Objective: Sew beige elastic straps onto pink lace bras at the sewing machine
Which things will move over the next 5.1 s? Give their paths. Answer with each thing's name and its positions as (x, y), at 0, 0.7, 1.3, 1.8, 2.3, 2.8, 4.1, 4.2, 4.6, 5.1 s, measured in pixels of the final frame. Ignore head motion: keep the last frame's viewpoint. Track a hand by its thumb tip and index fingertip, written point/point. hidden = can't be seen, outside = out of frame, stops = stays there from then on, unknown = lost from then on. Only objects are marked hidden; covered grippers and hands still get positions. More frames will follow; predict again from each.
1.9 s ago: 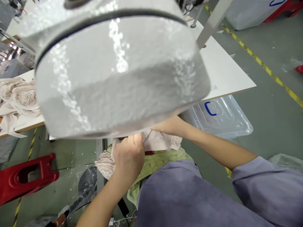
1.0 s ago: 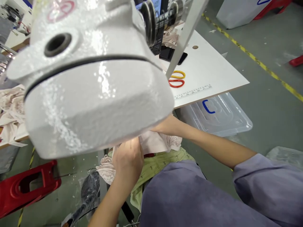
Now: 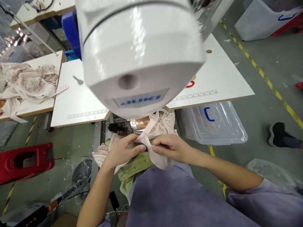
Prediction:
pink lace bra: (154, 148) (136, 151) (146, 152) (159, 147) (155, 151) (148, 151) (141, 152) (141, 152) (151, 148) (154, 148)
red and yellow scissors: (191, 82) (191, 82) (191, 82) (188, 72) (183, 89) (174, 148) (150, 148) (153, 148) (180, 110) (188, 81)
left hand: (144, 143)/(144, 142) (127, 141)/(128, 145) (135, 141)/(138, 143) (140, 138)/(140, 147) (135, 137)/(138, 139) (132, 139)/(137, 142) (132, 138)/(134, 144) (131, 138)/(134, 144) (126, 137)/(127, 134) (146, 141)/(144, 146)
right hand: (152, 146)/(155, 150) (131, 144)/(132, 143) (138, 143)/(133, 142) (186, 74)/(183, 71) (183, 91)/(181, 83) (177, 146)/(173, 137) (152, 151)/(147, 142) (155, 150)/(150, 142) (177, 111)/(178, 106) (158, 152)/(150, 138)

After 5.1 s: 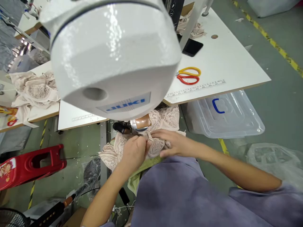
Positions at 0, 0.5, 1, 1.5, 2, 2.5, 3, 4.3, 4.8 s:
pink lace bra: (155, 146) (161, 138) (156, 130) (157, 129) (155, 128) (155, 127) (159, 126) (159, 153) (155, 145)
left hand: (147, 140)/(146, 145) (146, 129)/(146, 131) (139, 126)/(141, 121) (139, 125)/(140, 121) (138, 125)/(138, 122) (139, 126)/(140, 123) (142, 127)/(143, 123) (149, 147)/(152, 146) (119, 142)/(121, 147)
right hand: (159, 151)/(152, 136) (150, 114)/(152, 113) (142, 104)/(142, 102) (140, 103)/(144, 103) (139, 104)/(139, 101) (143, 104)/(143, 104) (147, 103)/(146, 103) (165, 161)/(160, 162) (195, 146)/(189, 142)

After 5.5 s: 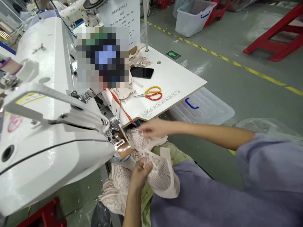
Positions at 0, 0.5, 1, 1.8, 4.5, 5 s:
pink lace bra: (161, 175) (155, 173) (153, 190) (148, 192) (134, 183) (136, 181)
beige elastic strap: hidden (118, 92) (129, 85) (144, 162) hidden hidden
left hand: (155, 161)/(158, 165) (143, 165)/(145, 172) (134, 173)/(137, 181) (139, 177)/(138, 191) (120, 159)/(123, 151) (121, 160)/(123, 151)
right hand: (141, 135)/(138, 134) (119, 99)/(118, 94) (128, 86)/(128, 89) (142, 163)/(146, 163) unknown

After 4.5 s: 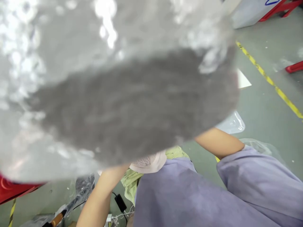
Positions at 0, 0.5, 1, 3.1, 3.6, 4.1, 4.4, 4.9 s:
pink lace bra: (149, 163) (151, 161) (152, 150) (161, 139) (162, 139) (150, 144) stops
left hand: (137, 135)/(140, 128) (137, 137)/(141, 128) (139, 136)/(142, 131) (151, 138)/(146, 125) (150, 138)/(145, 126) (133, 134)/(128, 129) (138, 135)/(128, 131) (139, 137)/(127, 134)

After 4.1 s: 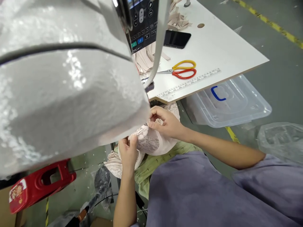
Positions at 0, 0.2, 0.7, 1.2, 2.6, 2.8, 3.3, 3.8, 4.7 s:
pink lace bra: (151, 141) (152, 141) (150, 140) (158, 164) (163, 158) (164, 160) (166, 159) (152, 152) (143, 152)
beige elastic strap: hidden hidden hidden (148, 140) (151, 155) (151, 155) (152, 154) (153, 143) (161, 150)
left hand: (134, 133)/(130, 129) (138, 134)/(130, 131) (140, 136)/(129, 134) (146, 145)/(151, 149) (153, 159)/(153, 163) (152, 158)/(154, 161) (153, 155)/(151, 163) (149, 155)/(159, 145) (152, 159)/(154, 155)
right hand: (147, 123)/(148, 119) (147, 130)/(149, 122) (152, 136)/(149, 124) (166, 165)/(166, 167) (152, 153)/(150, 153) (154, 155)/(151, 154) (155, 155)/(153, 155) (153, 141)/(154, 142) (165, 151)/(163, 150)

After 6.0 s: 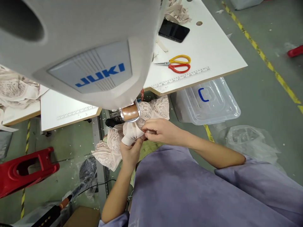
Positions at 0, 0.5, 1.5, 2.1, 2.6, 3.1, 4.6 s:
pink lace bra: (133, 132) (131, 131) (135, 130) (136, 132) (133, 132) (121, 124) (124, 118)
beige elastic strap: (143, 131) (142, 130) (149, 127) (151, 128) (149, 116) (136, 108) (137, 108)
left hand: (145, 134)/(144, 129) (141, 132)/(144, 132) (145, 131)/(143, 133) (144, 131)/(141, 138) (109, 145)/(121, 122) (135, 136)/(134, 118) (133, 131)/(135, 115)
right hand: (146, 133)/(146, 136) (147, 130)/(143, 132) (145, 131)/(145, 133) (145, 132)/(146, 134) (143, 126)/(140, 127) (134, 114)/(136, 114) (141, 109)/(136, 113)

